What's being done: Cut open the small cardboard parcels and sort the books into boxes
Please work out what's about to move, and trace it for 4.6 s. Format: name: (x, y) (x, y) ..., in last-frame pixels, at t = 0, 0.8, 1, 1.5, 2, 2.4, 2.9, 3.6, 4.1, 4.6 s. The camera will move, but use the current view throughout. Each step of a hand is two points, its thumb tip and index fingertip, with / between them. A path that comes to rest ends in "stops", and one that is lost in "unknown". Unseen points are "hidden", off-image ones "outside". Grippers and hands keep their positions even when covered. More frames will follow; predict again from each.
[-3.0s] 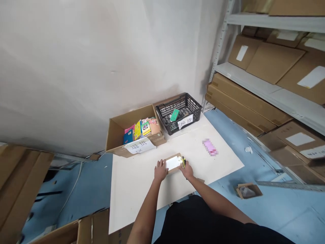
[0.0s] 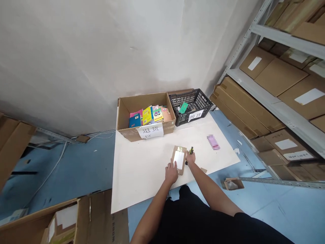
small cardboard parcel with white packing inside: (178, 160) (168, 158) (171, 157) (168, 159) (168, 159) (168, 160) (169, 158) (176, 156) stops
yellow and black utility knife: hidden hidden (182, 162) (177, 162) (166, 151) (167, 154) (178, 170) (189, 153) (193, 151) (194, 156)
left hand: (176, 170)/(175, 162) (169, 171)/(164, 159) (169, 169)/(165, 159) (168, 167)/(164, 151) (168, 167)/(164, 152) (169, 167)/(164, 152) (168, 166)/(163, 152) (180, 162)/(171, 156) (180, 159)/(173, 152) (180, 158)/(175, 151)

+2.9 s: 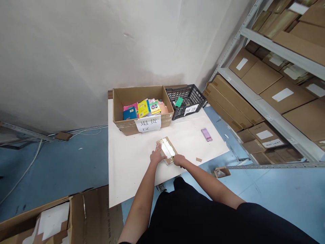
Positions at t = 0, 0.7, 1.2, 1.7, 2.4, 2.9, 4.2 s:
small cardboard parcel with white packing inside: (167, 150) (173, 148) (174, 145) (172, 145) (174, 144) (178, 146) (174, 147)
yellow and black utility knife: (176, 160) (186, 144) (189, 142) (189, 148) (185, 145) (189, 145) (194, 148)
left hand: (166, 157)/(161, 144) (177, 153)/(168, 148) (177, 150)/(170, 144) (177, 149)/(172, 143) (168, 147)/(164, 142) (176, 153)/(182, 143) (177, 151)/(174, 146)
right hand: (174, 164)/(174, 163) (181, 147)/(185, 145) (186, 139)/(187, 141) (186, 144)/(186, 146) (179, 145)/(184, 143) (184, 146)/(188, 145) (190, 144)/(192, 147)

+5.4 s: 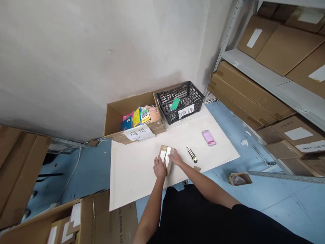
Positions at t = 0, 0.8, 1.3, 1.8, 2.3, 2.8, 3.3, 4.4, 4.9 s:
small cardboard parcel with white packing inside: (166, 158) (147, 165) (129, 171) (127, 177) (129, 171) (130, 171) (129, 172) (115, 174) (104, 177)
green and pink product box: hidden (154, 162) (154, 162) (154, 162) (154, 162) (152, 163) (147, 161) (157, 155) (156, 155)
left hand: (163, 160)/(158, 155) (145, 167)/(146, 169) (135, 174)/(138, 169) (144, 180)/(143, 178) (147, 181)/(147, 180) (142, 181)/(145, 181) (142, 181)/(144, 180) (126, 185)/(128, 181) (147, 161)/(149, 152)
right hand: (170, 155)/(173, 148) (154, 163)/(158, 151) (145, 166)/(143, 162) (144, 163)/(142, 159) (141, 155)/(139, 148) (141, 165)/(140, 156) (134, 165)/(138, 162) (151, 157)/(152, 149) (156, 155)/(156, 150)

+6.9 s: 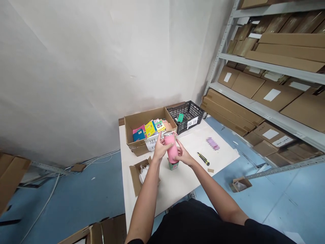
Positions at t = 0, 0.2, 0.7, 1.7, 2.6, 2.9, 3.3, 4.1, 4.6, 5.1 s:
green and pink product box: (173, 165) (173, 165) (173, 165) (173, 165) (172, 162) (173, 162) (174, 156) (177, 114) (175, 115) (175, 115)
right hand: (171, 158)/(175, 139) (172, 156)/(178, 137) (172, 156)/(180, 137) (178, 160)/(179, 155) (175, 163)/(175, 158) (175, 166)/(174, 159) (177, 158)/(175, 152) (185, 107)/(183, 100) (175, 124)/(172, 117) (151, 174)/(146, 169)

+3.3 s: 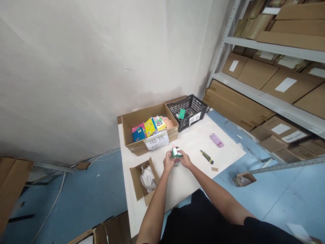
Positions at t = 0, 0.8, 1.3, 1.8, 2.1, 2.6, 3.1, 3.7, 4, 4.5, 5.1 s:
small cardboard parcel with white packing inside: (146, 180) (146, 180) (146, 180) (148, 181) (152, 178) (191, 153) (293, 164) hidden hidden hidden hidden
green and pink product box: (176, 155) (178, 110) (175, 111) (175, 111) (175, 111) (175, 111) (175, 111) (175, 111) (175, 111) (175, 111) hidden
left hand: (176, 158)/(173, 150) (182, 102)/(174, 96) (171, 122)/(165, 117) (150, 182)/(148, 175) (155, 198)/(153, 192) (190, 170)/(191, 169) (281, 176)/(281, 175) (299, 179)/(300, 173) (270, 169)/(271, 161) (217, 174)/(215, 165) outside
right hand: (179, 158)/(176, 152) (186, 103)/(185, 95) (176, 122)/(173, 115) (152, 176)/(147, 171) (163, 192)/(158, 187) (199, 170)/(197, 166) (291, 184)/(290, 181) (311, 193)/(312, 186) (282, 173)/(281, 165) (227, 168)/(224, 159) (138, 237)/(129, 229)

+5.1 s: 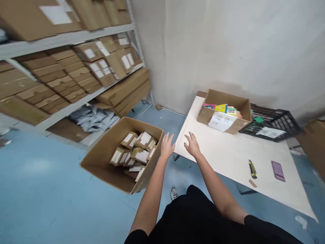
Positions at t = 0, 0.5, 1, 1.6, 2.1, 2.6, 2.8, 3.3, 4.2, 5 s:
small sealed cardboard parcel with white label: (152, 153) (152, 153) (149, 150) (158, 154) (157, 153) (152, 153) (143, 152) (133, 126) (222, 146) (222, 144)
left hand: (174, 144)/(173, 135) (135, 152)/(130, 146) (146, 156)/(141, 151) (155, 158)/(152, 155) (153, 155)/(151, 154) (150, 156)/(147, 156) (144, 156)/(140, 155) (133, 135)/(128, 130) (218, 146)/(221, 142) (221, 145)/(220, 137)
right hand: (185, 143)/(184, 135) (145, 142)/(141, 137) (148, 143)/(143, 140) (157, 150)/(153, 147) (159, 150)/(156, 148) (154, 149)/(151, 148) (147, 147)/(143, 146) (144, 129)/(139, 122) (226, 157)/(228, 150) (221, 154)/(225, 150)

